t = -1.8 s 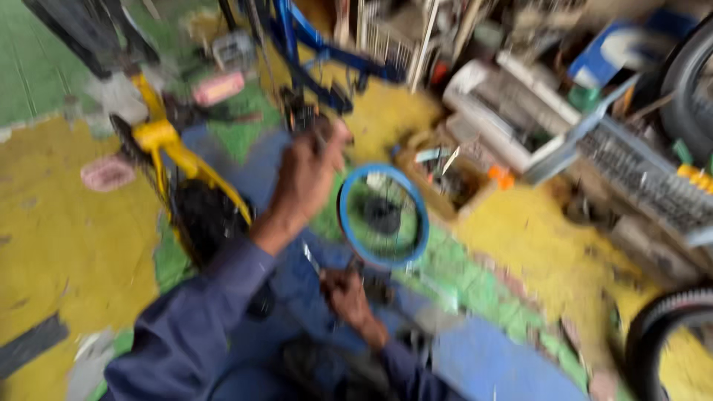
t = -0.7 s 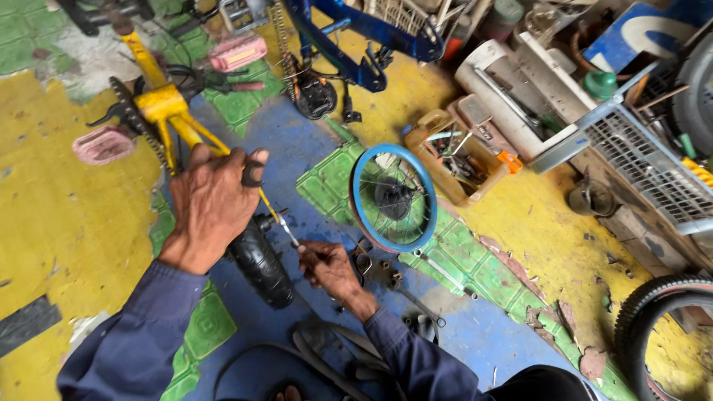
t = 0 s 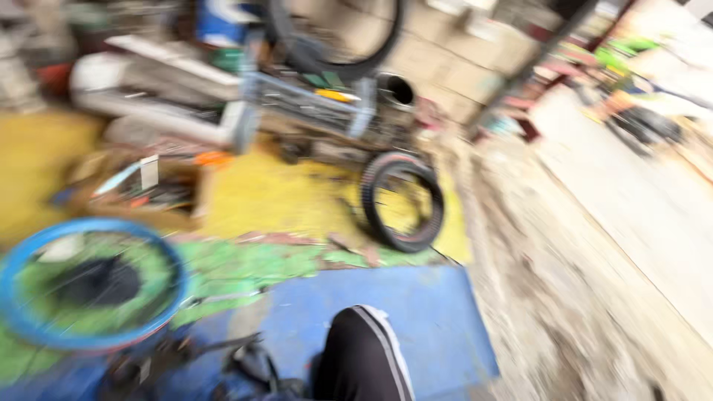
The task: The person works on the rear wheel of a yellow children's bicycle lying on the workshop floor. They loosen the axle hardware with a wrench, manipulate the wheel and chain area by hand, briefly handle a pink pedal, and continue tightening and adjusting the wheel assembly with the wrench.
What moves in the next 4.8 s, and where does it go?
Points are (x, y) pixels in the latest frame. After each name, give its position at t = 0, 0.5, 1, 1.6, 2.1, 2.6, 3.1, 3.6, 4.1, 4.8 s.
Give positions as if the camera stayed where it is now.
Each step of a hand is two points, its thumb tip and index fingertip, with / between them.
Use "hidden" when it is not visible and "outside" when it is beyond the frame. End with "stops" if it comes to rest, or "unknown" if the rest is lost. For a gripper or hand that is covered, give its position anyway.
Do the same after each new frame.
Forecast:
silver open-end wrench: hidden hidden hidden outside outside outside outside (69, 380) (78, 342) (19, 329)
left hand: (197, 328)/(190, 335) (215, 303)/(203, 309) (127, 290)/(111, 296) outside outside outside outside outside outside outside

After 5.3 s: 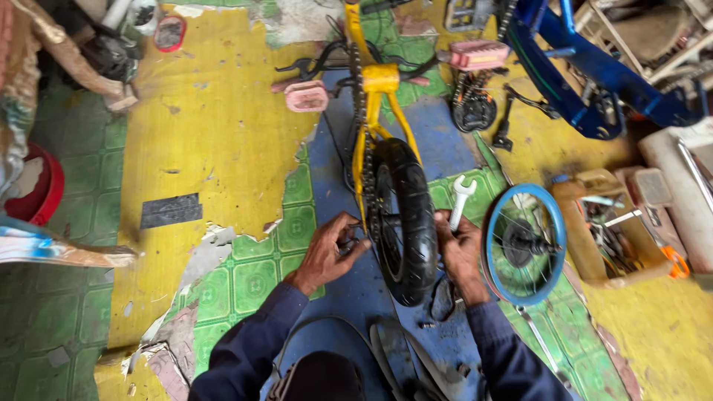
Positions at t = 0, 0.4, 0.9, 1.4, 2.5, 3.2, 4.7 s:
silver open-end wrench: (458, 208) (483, 203) (482, 206) (459, 209) (449, 208) (415, 233) (413, 241)
yellow children's bicycle: (387, 138) (408, 138) (407, 142) (389, 139) (377, 137) (368, 136) (366, 135)
left hand: (368, 244)/(358, 229) (358, 186)/(376, 196) (347, 184)/(374, 194) (333, 178)/(355, 201) (357, 239)/(349, 227) (346, 238)/(339, 224) (341, 239)/(335, 225)
right hand: (438, 217)/(436, 218) (459, 220)/(461, 224) (457, 224)/(459, 225) (439, 219)/(433, 222) (430, 216)/(425, 223) (418, 240)/(410, 235) (414, 254)/(417, 242)

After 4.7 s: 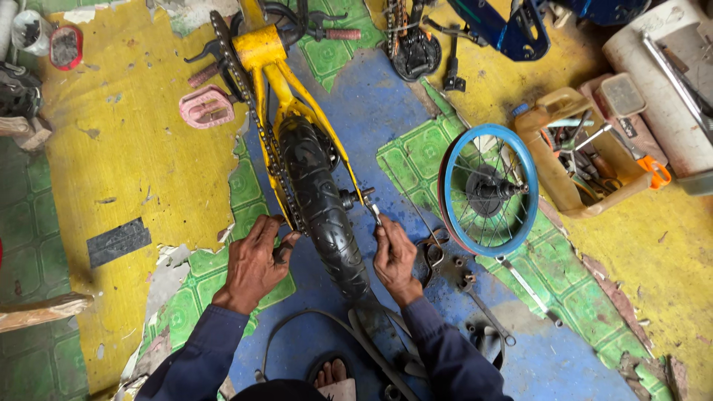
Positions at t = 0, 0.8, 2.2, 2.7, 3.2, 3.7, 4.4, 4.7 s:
silver open-end wrench: (377, 216) (398, 211) (389, 212) (377, 277) (329, 266) (329, 263) (332, 249) (332, 259)
yellow children's bicycle: (292, 117) (302, 117) (299, 116) (308, 114) stops
left hand: (294, 235)/(284, 222) (307, 235)/(294, 225) (303, 234)/(291, 225) (306, 238)/(300, 215) stops
right hand: (381, 230)/(381, 217) (400, 225)/(399, 213) (392, 225)/(389, 214) (392, 303)/(379, 300) (333, 284)/(325, 263) (328, 266)/(322, 246) (333, 266)/(327, 251) (333, 268)/(328, 250)

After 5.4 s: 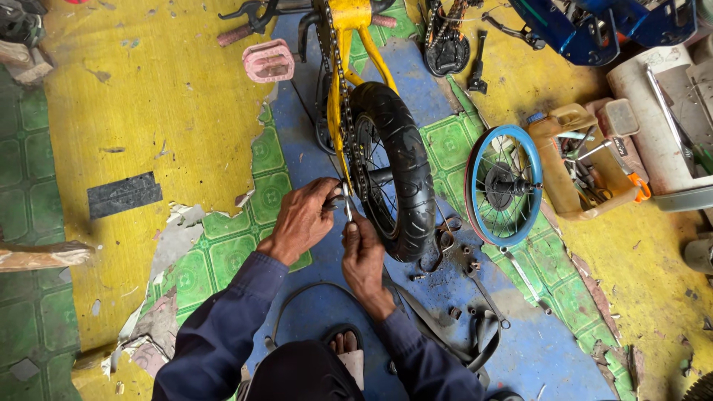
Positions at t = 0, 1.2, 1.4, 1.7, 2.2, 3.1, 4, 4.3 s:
silver open-end wrench: (349, 212) (353, 231) (353, 250) (381, 180) (367, 177) (394, 159) (372, 178) (454, 136)
left hand: (325, 202)/(336, 183) (339, 190)/(338, 185) (342, 191)/(342, 184) (349, 188)/(347, 180) (355, 187)/(356, 178) (338, 191)/(336, 184) (348, 188)/(346, 181) (325, 195)/(318, 181)
right hand: (350, 225)/(347, 211) (350, 246)/(346, 235) (370, 269)/(367, 243) (446, 215)/(415, 179) (400, 192)/(389, 181) (440, 195)/(420, 165) (400, 176)/(388, 168) (469, 158)/(471, 154)

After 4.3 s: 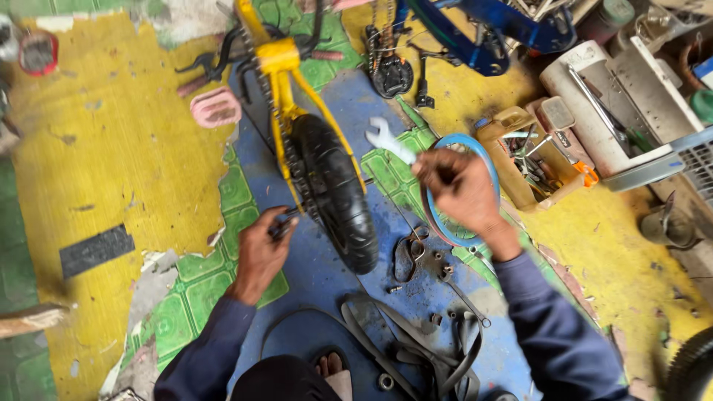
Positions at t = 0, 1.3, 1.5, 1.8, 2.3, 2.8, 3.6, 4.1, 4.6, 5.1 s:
silver open-end wrench: (399, 149) (367, 198) (366, 198) (361, 198) (364, 195) (367, 199) (361, 200) (365, 201) stops
left hand: (293, 221)/(286, 209) (363, 212)/(350, 199) (365, 213)/(352, 200) (358, 216)/(347, 203) (359, 215)/(347, 200) (366, 209)/(356, 198) (358, 204)/(353, 195) stops
right hand: (415, 167)/(417, 163) (378, 212)/(370, 209) (377, 210)/(369, 208) (371, 209)/(363, 204) (372, 202)/(363, 194) (373, 202)/(361, 199) (368, 203)/(356, 202) (374, 211)/(366, 206) (374, 209)/(371, 212) (378, 209)/(378, 218)

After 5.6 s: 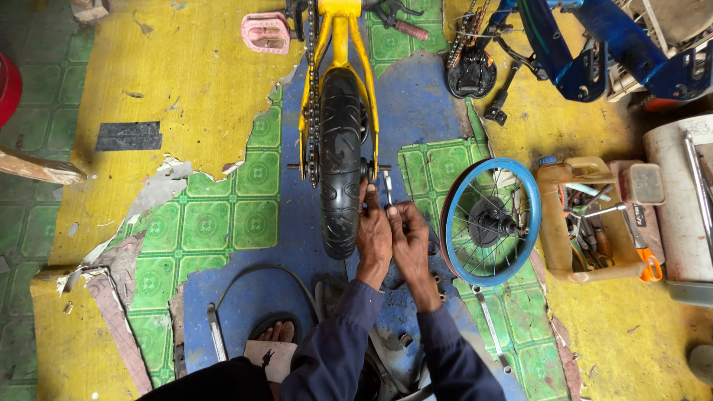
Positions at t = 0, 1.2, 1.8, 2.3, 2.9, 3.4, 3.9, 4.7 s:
left hand: (370, 190)/(368, 180) (373, 190)/(370, 179) (372, 188)/(371, 178) (388, 191)/(395, 196) (388, 196)/(383, 191) (380, 194)/(382, 191) (381, 193)/(391, 204) (377, 191)/(379, 190)
right hand: (390, 211)/(389, 215) (381, 203)/(378, 197) (384, 200)/(384, 189) (388, 203)/(387, 187) (387, 199)/(384, 185) (385, 201)/(381, 191) (390, 200)/(383, 192) (398, 191)/(392, 199)

